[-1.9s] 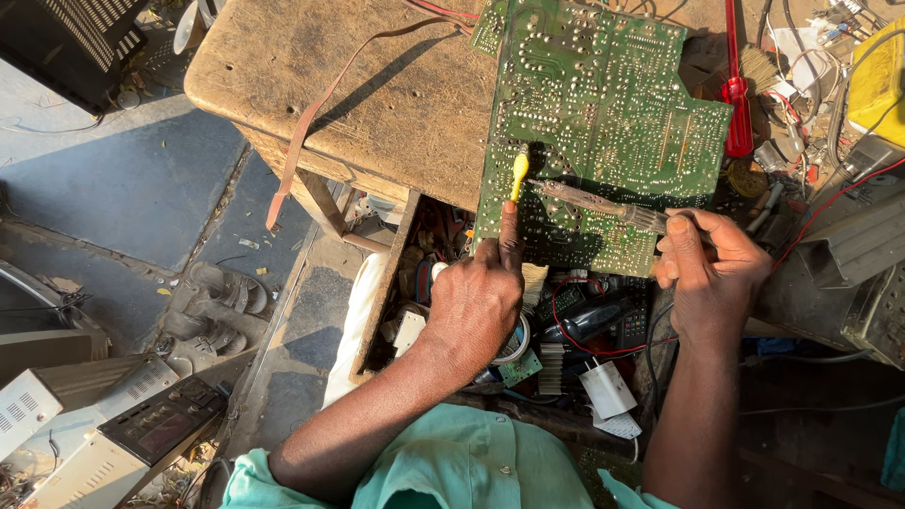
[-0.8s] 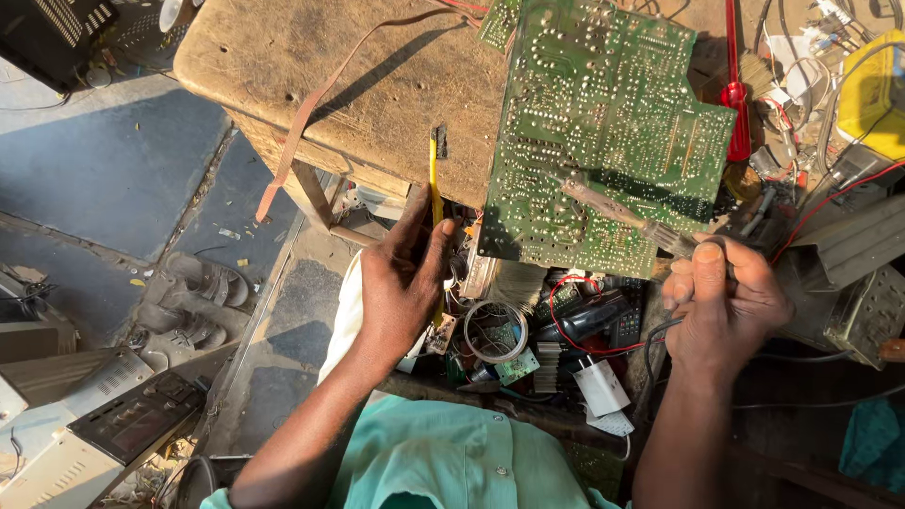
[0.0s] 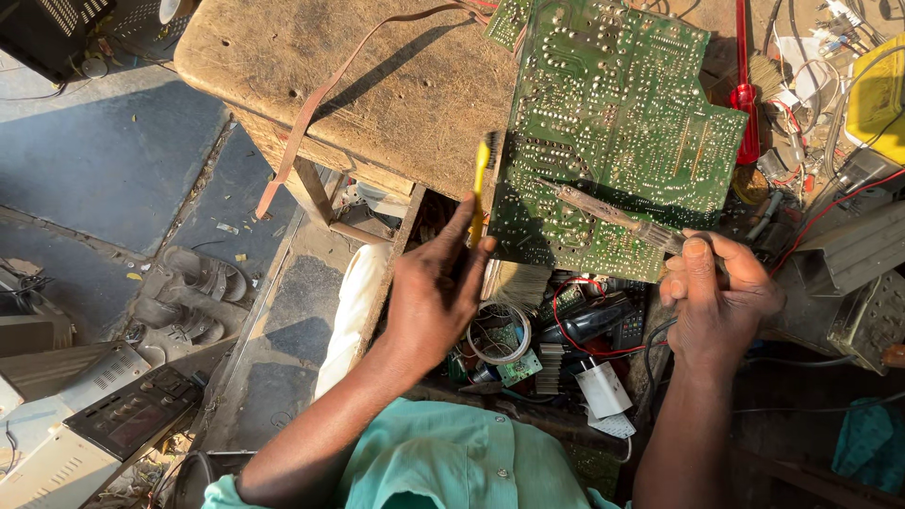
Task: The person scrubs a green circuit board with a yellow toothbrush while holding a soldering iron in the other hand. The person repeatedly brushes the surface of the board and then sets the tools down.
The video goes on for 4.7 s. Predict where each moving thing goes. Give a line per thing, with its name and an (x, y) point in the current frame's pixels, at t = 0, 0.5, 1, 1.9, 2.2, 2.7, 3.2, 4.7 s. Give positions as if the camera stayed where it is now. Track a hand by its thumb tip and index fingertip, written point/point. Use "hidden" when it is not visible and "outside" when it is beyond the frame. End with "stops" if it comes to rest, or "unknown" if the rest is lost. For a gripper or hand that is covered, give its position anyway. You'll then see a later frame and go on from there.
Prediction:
yellow toothbrush: (477, 222) (531, 227) (516, 212) (412, 220) (436, 172) (470, 98) (476, 106) (526, 219)
soldering iron: (639, 228) (642, 229) (740, 227) (903, 313) (821, 283) (666, 229) (654, 228) (652, 232)
left hand: (488, 249)/(468, 193) (509, 282)/(519, 204) (514, 255)/(520, 181) (419, 228)/(400, 183) (445, 198)/(415, 152) (486, 134)/(464, 63) (493, 153)/(471, 73) (530, 264)/(523, 190)
right hand: (697, 240)/(691, 237) (699, 244)/(685, 247) (798, 273)/(768, 276) outside (877, 361)/(884, 347) (736, 248)/(728, 250) (723, 241)/(711, 247) (700, 243)/(696, 240)

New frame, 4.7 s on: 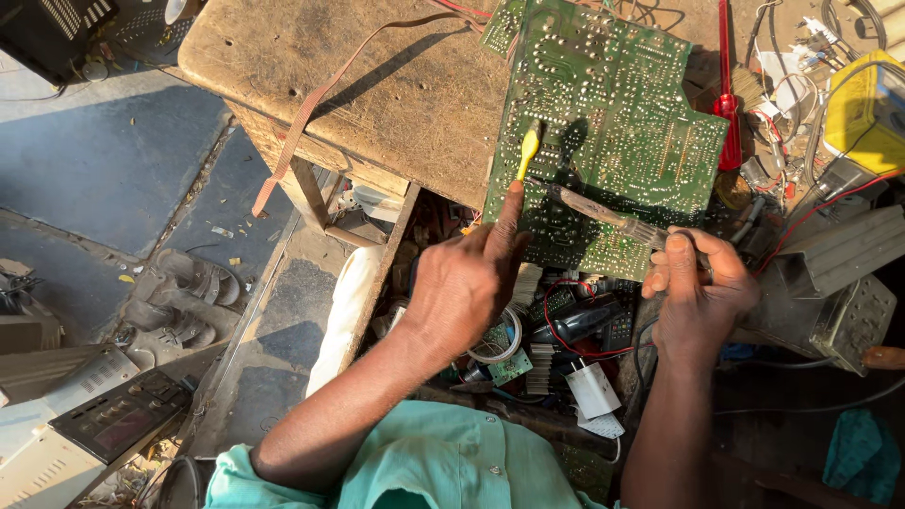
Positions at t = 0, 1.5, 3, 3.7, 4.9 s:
yellow toothbrush: (512, 209) (516, 252) (494, 220) (502, 218) (433, 237)
soldering iron: (632, 226) (698, 237) (631, 229) (831, 247) (631, 235)
left hand: (516, 254)/(509, 181) (511, 302)/(524, 280) (499, 256)/(489, 182) (514, 272)/(521, 206) (441, 243)/(435, 200)
right hand: (676, 236)/(673, 234) (752, 269)/(737, 269) (682, 237)/(676, 237) (857, 303)/(822, 299) (687, 253)/(682, 257)

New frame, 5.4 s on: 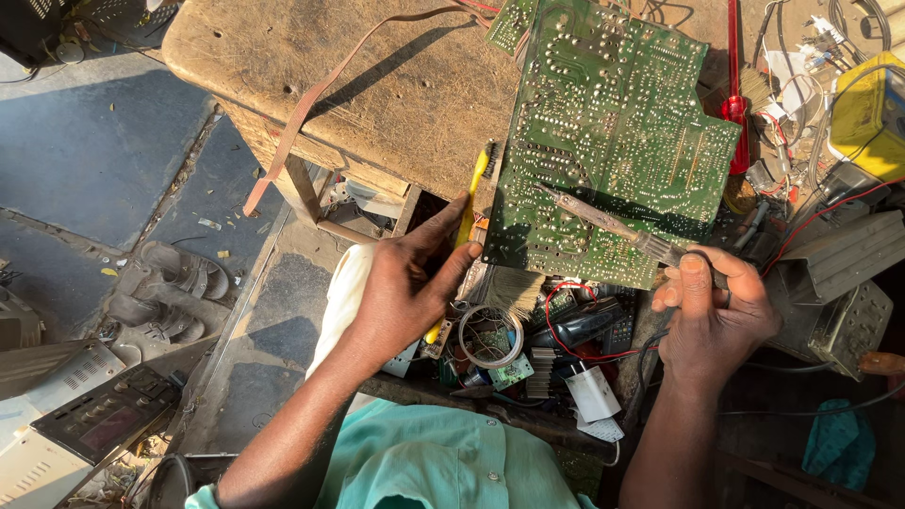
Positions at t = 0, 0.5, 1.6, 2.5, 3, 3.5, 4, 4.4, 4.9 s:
yellow toothbrush: (461, 240) (530, 232) (510, 291) (455, 234) (520, 232) (527, 278) (459, 229) stops
soldering iron: (639, 240) (638, 242) (672, 248) (638, 239) (635, 241) (751, 255) (655, 248) (641, 245) (641, 243)
left hand: (473, 256)/(462, 202) (511, 277)/(523, 199) (516, 310)/(506, 285) (469, 238)/(457, 187) (507, 273)/(519, 199) (530, 297)/(561, 230) (477, 240)/(471, 189) (458, 225)/(445, 180) (466, 229)/(452, 184)
right hand: (694, 259)/(696, 256) (685, 260)/(691, 257) (728, 280)/(728, 280) (689, 257)/(692, 253) (684, 257)/(687, 256) (806, 304)/(784, 307) (712, 272)/(701, 280) (701, 268)/(697, 273) (698, 265)/(693, 269)

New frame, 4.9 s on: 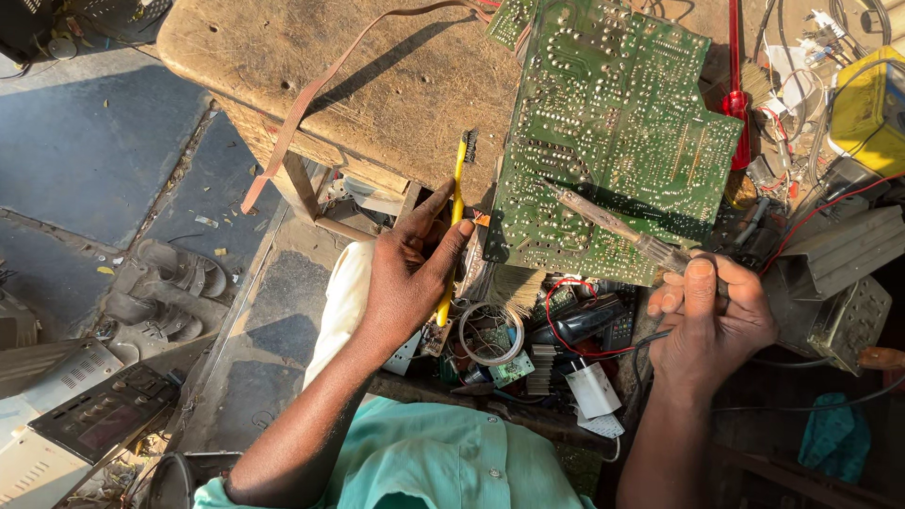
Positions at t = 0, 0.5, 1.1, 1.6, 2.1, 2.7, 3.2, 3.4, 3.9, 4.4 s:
yellow toothbrush: (455, 226) (457, 226) (457, 227) (482, 227) (531, 234) (509, 219) (489, 295) (447, 250) (450, 250) (492, 239)
soldering iron: (643, 243) (639, 243) (642, 243) (637, 242) (638, 245) (734, 256) (657, 249) (644, 249) stops
left hand: (467, 229)/(453, 183) (470, 230)/(455, 185) (467, 232)/(452, 186) (496, 247)/(477, 186) (512, 284)/(528, 205) (525, 273)/(540, 205) (498, 308)/(511, 252) (457, 259)/(451, 207) (461, 256)/(452, 208) (501, 262)/(490, 194)
right hand: (701, 265)/(696, 269) (696, 264)/(695, 266) (696, 265)/(692, 265) (689, 261)/(693, 257) (682, 263)/(684, 259) (783, 307)/(766, 308) (712, 278)/(705, 280) (701, 273)/(693, 279) (695, 271)/(687, 276) (688, 263)/(691, 261)

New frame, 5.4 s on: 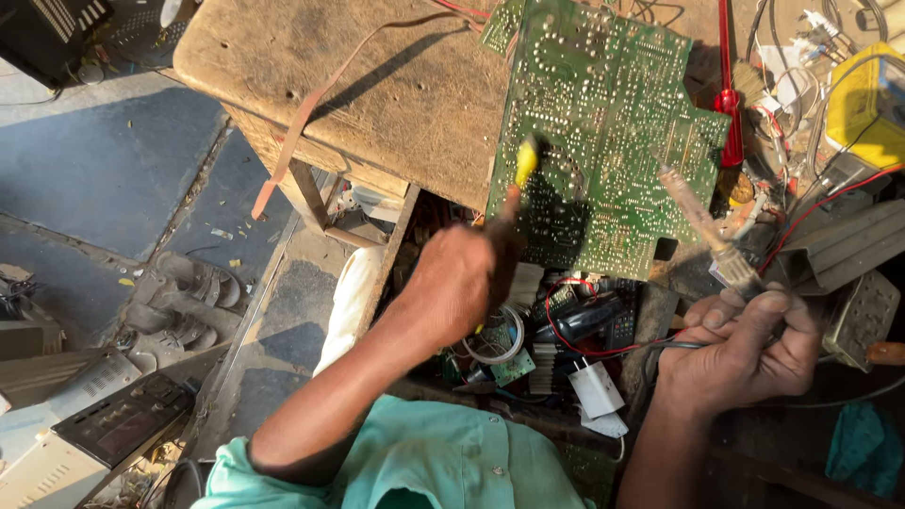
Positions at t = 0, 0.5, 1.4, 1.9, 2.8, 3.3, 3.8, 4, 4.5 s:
yellow toothbrush: (505, 226) (416, 226) (462, 238) (467, 237) (519, 241) (515, 228) (467, 252) (426, 227) (440, 238)
soldering iron: (721, 250) (645, 249) (624, 262) (619, 265) (615, 262) (784, 287) (631, 271) (619, 267) (619, 267)
left hand: (506, 275)/(530, 216) (428, 221)/(417, 178) (475, 247)/(457, 198) (483, 250)/(465, 199) (500, 284)/(517, 206) (527, 281)/(532, 233) (481, 255)/(480, 220) (437, 228)/(425, 183) (452, 238)/(440, 199)
right hand: (773, 291)/(757, 297) (701, 274)/(693, 280) (673, 291)/(678, 288) (656, 293)/(667, 284) (654, 295)/(662, 287) (825, 354)/(801, 348) (679, 304)/(682, 294) (667, 299)/(673, 289) (661, 300)/(669, 291)

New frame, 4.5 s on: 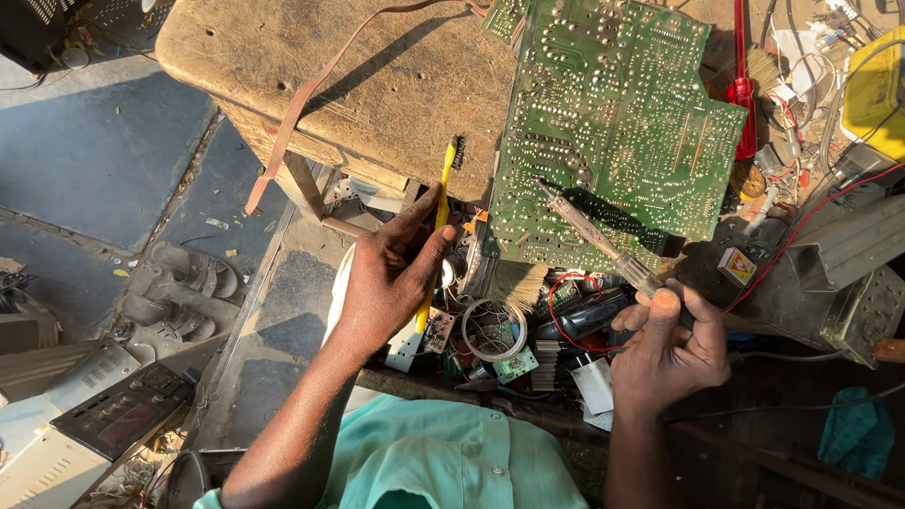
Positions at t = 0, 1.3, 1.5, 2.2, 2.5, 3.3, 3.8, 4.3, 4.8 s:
yellow toothbrush: (438, 233) (517, 234) (500, 321) (432, 238) (439, 239) (524, 237) (511, 237) (504, 287) (422, 239)
soldering iron: (624, 262) (695, 274) (656, 270) (624, 260) (627, 258) (627, 258) (772, 287) (669, 275) (630, 264)
left hand: (451, 234)/(438, 192) (502, 331)/(503, 324) (515, 336)/(528, 304) (443, 237)/(434, 192) (451, 242)/(441, 194) (497, 287)/(519, 204) (504, 276)/(522, 205) (503, 312)/(533, 271) (432, 237)/(425, 188)
right hand: (667, 296)/(675, 287) (746, 319)/(726, 316) (705, 302)/(695, 301) (672, 292)/(671, 282) (670, 286)/(671, 279) (668, 284)/(668, 278) (815, 351)/(792, 348) (718, 310)/(712, 305) (679, 297)/(681, 288)

